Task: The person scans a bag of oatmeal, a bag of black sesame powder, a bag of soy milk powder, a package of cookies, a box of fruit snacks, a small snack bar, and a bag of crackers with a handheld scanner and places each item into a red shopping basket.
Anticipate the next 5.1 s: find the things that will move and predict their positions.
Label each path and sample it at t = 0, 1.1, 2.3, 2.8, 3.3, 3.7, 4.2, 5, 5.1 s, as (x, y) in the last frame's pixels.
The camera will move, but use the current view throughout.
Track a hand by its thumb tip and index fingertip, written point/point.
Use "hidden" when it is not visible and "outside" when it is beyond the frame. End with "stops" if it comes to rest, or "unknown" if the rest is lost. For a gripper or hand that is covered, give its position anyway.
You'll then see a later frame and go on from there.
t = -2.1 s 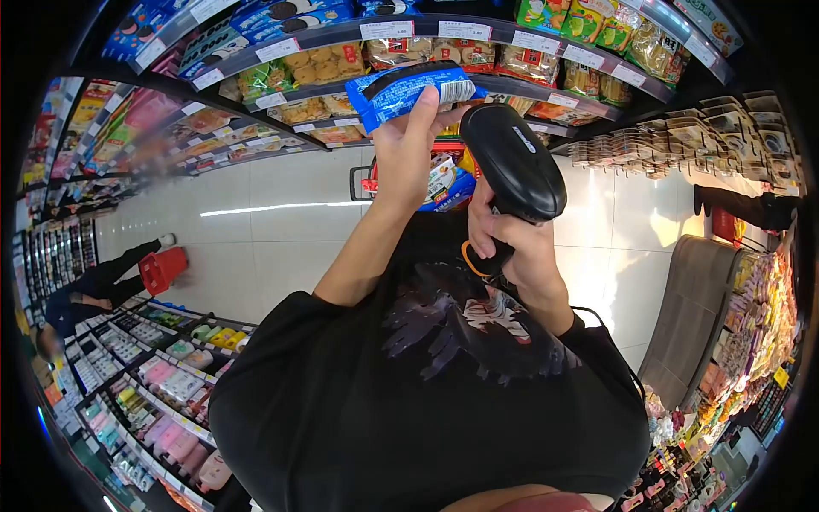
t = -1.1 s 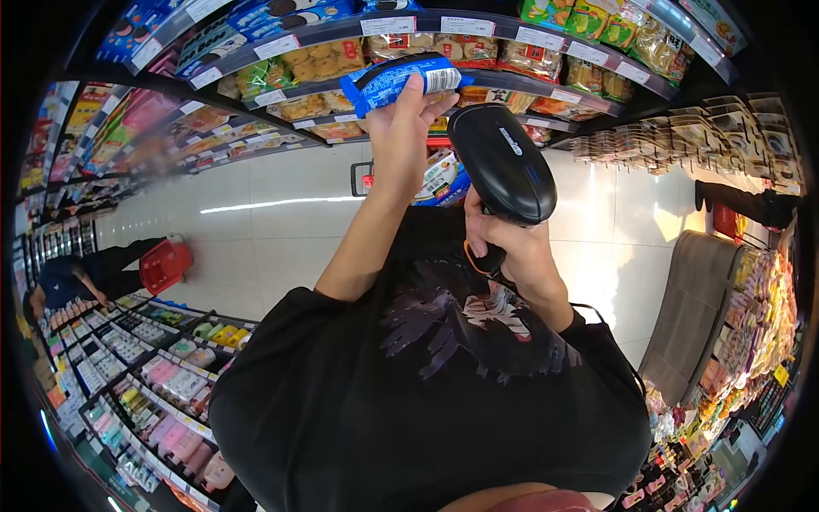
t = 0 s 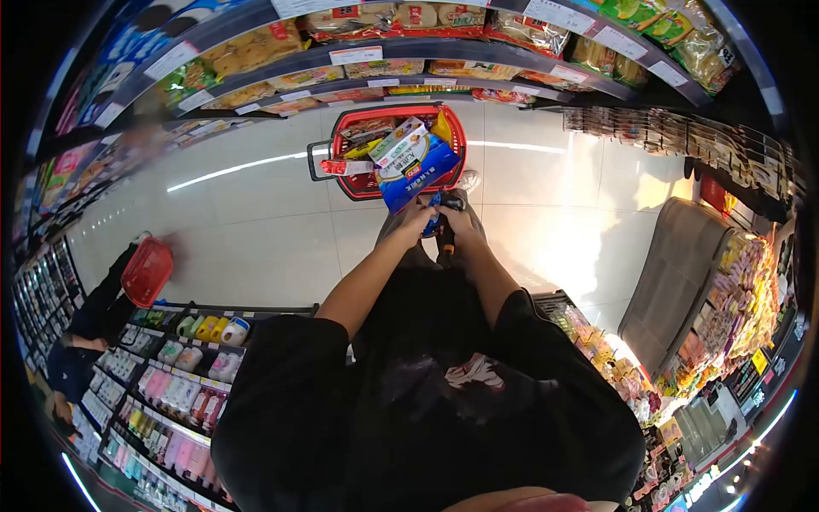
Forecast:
black handheld barcode scanner: (447, 215) (461, 172) (563, 239) (600, 215) (574, 199) (533, 208) (588, 129) (628, 81) (642, 94)
green and orange bag of rice crackers: (594, 56) (594, 56) (594, 56) (594, 56) (594, 56) (594, 56) (594, 56) (599, 71) (608, 81)
left hand: (435, 209)/(437, 209) (446, 182)/(443, 176) (409, 202)/(409, 204) (497, 191)/(491, 192) (460, 221)/(453, 218) (389, 223)/(391, 223) (488, 90)/(488, 78) (601, 55)/(578, 44) (605, 74)/(592, 58)
right hand: (437, 206)/(439, 209) (451, 174)/(454, 178) (553, 244)/(556, 248) (590, 220)/(590, 222) (563, 208)/(565, 210) (520, 216)/(525, 220) (569, 130)/(571, 130) (617, 76)/(617, 76) (627, 98)/(627, 94)

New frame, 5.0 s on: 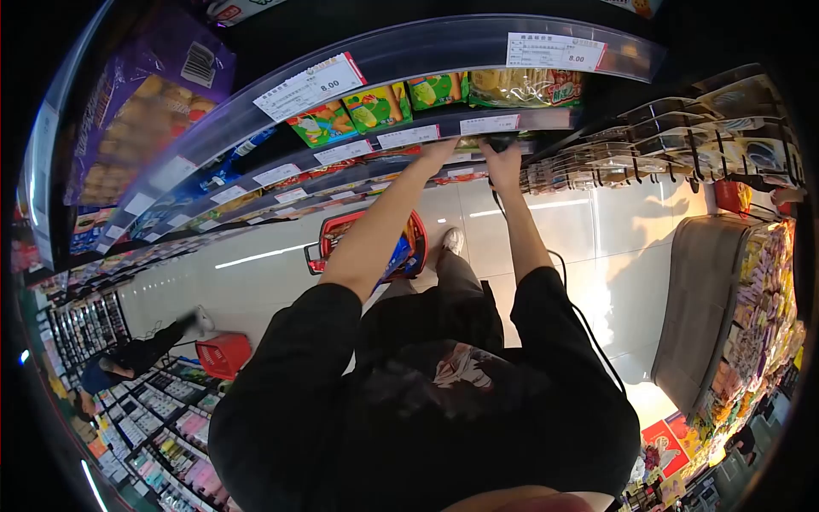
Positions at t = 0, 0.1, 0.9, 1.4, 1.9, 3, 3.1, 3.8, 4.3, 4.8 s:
black handheld barcode scanner: (500, 141) (513, 149) (321, 333) (248, 389) (232, 411) (238, 416) (238, 416) (237, 416) (236, 408) (239, 403)
green and orange bag of rice crackers: (468, 146) (462, 157) (288, 270) (208, 350) (192, 362) (186, 368) (185, 370) (185, 353) (190, 335) (195, 315)
left hand: (463, 130)/(450, 125) (457, 153)/(452, 139) (290, 276)/(308, 293) (195, 348)/(222, 335) (174, 351)/(185, 346) (168, 358)/(172, 348) (167, 360)/(170, 350) (171, 345)/(176, 332) (179, 327)/(185, 311) (186, 306)/(193, 291)
right hand: (483, 143)/(490, 141) (493, 163)/(498, 157) (315, 357)/(314, 336) (256, 411)/(251, 386) (245, 433)/(233, 410) (251, 438)/(238, 416) (251, 438)/(238, 417) (249, 438)/(237, 415) (247, 430)/(237, 410) (248, 425)/(240, 405)

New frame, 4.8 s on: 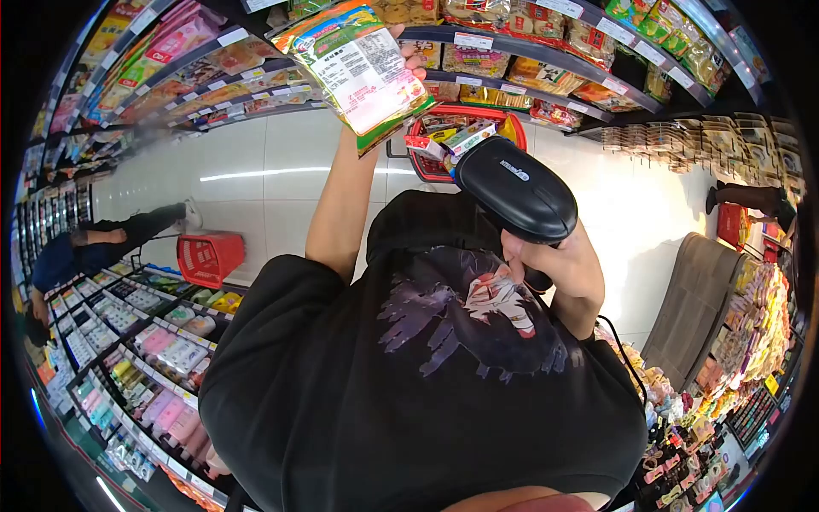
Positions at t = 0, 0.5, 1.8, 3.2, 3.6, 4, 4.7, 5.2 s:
black handheld barcode scanner: (516, 191) (487, 172) (500, 158) (462, 250) (478, 241) (500, 248) (531, 205) (537, 149)
green and orange bag of rice crackers: (357, 72) (371, 79) (370, 75) (333, 89) (350, 80) (344, 63) (374, 50) (459, 122)
left hand: (358, 47)/(403, 29) (375, 45)/(429, 28) (380, 44)/(424, 26) outside outside (383, 1)/(420, 5) (426, 1)/(460, 6) (459, 114)/(473, 108)
right hand: (511, 247)/(502, 201) (478, 220)/(476, 179) (471, 198)/(477, 172) (463, 306)/(457, 257) (471, 313)/(467, 270) (486, 324)/(480, 269) (517, 276)/(507, 204) (525, 152)/(525, 162)

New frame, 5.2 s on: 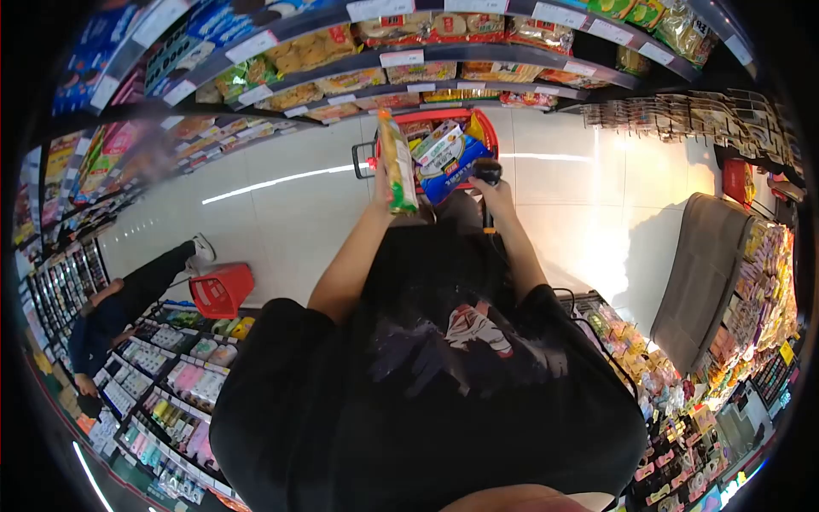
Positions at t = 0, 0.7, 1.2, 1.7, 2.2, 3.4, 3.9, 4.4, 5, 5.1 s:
black handheld barcode scanner: (486, 173) (463, 153) (456, 139) outside (317, 40) (358, 125) (318, 88) (380, 44) (337, 142) (335, 144)
green and orange bag of rice crackers: (397, 163) (436, 176) (432, 156) (437, 152) stops
long blue Oreo box: hidden (262, 0) (262, 0) (262, 0) (233, 36) (241, 112) (242, 109) (276, 94) (247, 93) (238, 97)
left hand: (385, 167)/(404, 149) (427, 173)/(416, 162) (390, 141)/(381, 131) (195, 35)/(183, 27) (177, 74)/(165, 58) (227, 145)/(197, 102) (178, 94)/(196, 84) (173, 118)/(203, 98) (225, 147)/(208, 98) (201, 137)/(190, 100)
right hand: (472, 179)/(475, 188) (451, 165)/(453, 161) (444, 152)/(447, 155) (314, 2)/outside (286, 69)/(308, 33) (357, 193)/(341, 133) (285, 138)/(315, 69) (335, 56)/(368, 33) (334, 94)/(318, 106) (329, 102)/(318, 119)

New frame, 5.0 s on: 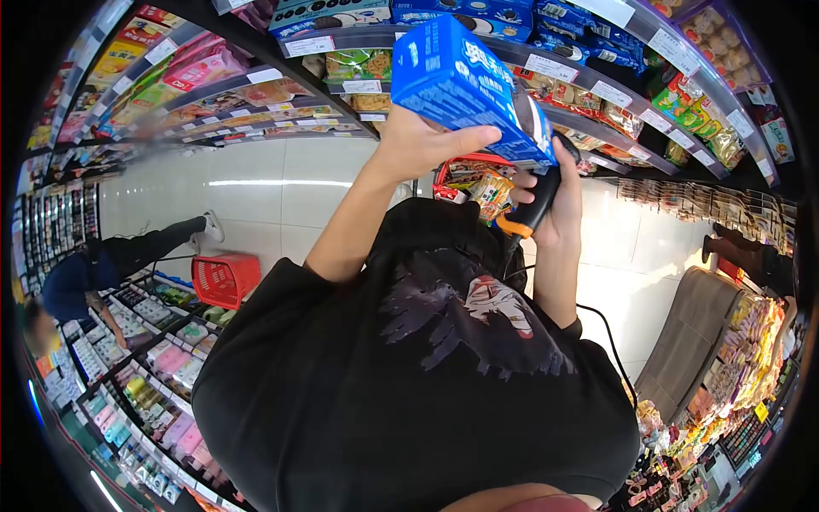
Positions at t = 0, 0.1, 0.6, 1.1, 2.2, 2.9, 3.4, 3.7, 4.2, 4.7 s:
black handheld barcode scanner: (548, 179) (542, 180) (515, 197) (472, 219) (491, 218) (498, 200) (489, 209) (499, 198) (540, 96) (560, 46)
long blue Oreo box: (471, 92) (463, 90) (416, 97) (422, 99) (468, 212) (474, 199) (467, 190) (469, 181) (444, 92) (455, 10)
left hand: (492, 140)/(483, 81) (486, 117)/(470, 70) (413, 57)/(412, 58) (443, 75)/(413, 76) (468, 206)/(472, 209) (473, 210)/(471, 214) (472, 210)/(464, 209) (479, 209)/(479, 210) (380, 88)/(377, 71) (388, 6)/outside
right hand: (562, 142)/(536, 142) (553, 145)/(529, 151) (510, 242)/(515, 212) (500, 263)/(486, 230) (478, 212)/(482, 219) (483, 205)/(488, 209) (479, 216)/(484, 213) (483, 214)/(495, 202) (506, 123)/(524, 110) (521, 42)/(539, 44)

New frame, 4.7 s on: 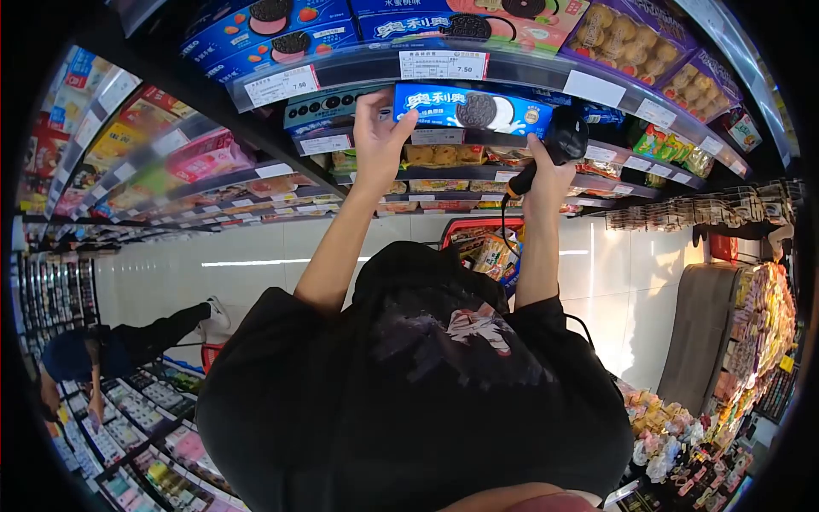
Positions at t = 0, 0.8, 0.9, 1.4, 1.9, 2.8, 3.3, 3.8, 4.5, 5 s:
black handheld barcode scanner: (564, 136) (557, 118) (562, 123) (591, 243) (551, 280) (510, 264) (583, 274) (639, 296) (686, 285) (677, 206)
green and orange bag of rice crackers: (494, 257) (494, 257) (494, 257) (494, 257) (494, 257) (496, 257) (540, 303) (607, 312) (667, 274) (649, 207)
long blue Oreo box: (473, 111) (471, 101) (470, 91) (470, 91) (470, 91) (470, 91) (470, 91) (470, 91) (470, 91) hidden
left hand: (416, 114)/(395, 92) (419, 106)/(403, 87) (422, 109)/(403, 88) (434, 220)/(432, 212) (457, 307)/(456, 308) (493, 275)/(488, 274) (528, 316)/(527, 303) (588, 299)/(588, 290) (664, 280)/(658, 264) (644, 215)/(643, 191)
right hand: (532, 138)/(545, 134) (528, 117)/(541, 111) (532, 125)/(547, 120) (576, 242)/(580, 236) (539, 283)/(541, 284) (503, 271)/(503, 268) (574, 284)/(571, 276) (629, 307)/(625, 291) (678, 291)/(675, 286) (668, 211)/(669, 208)

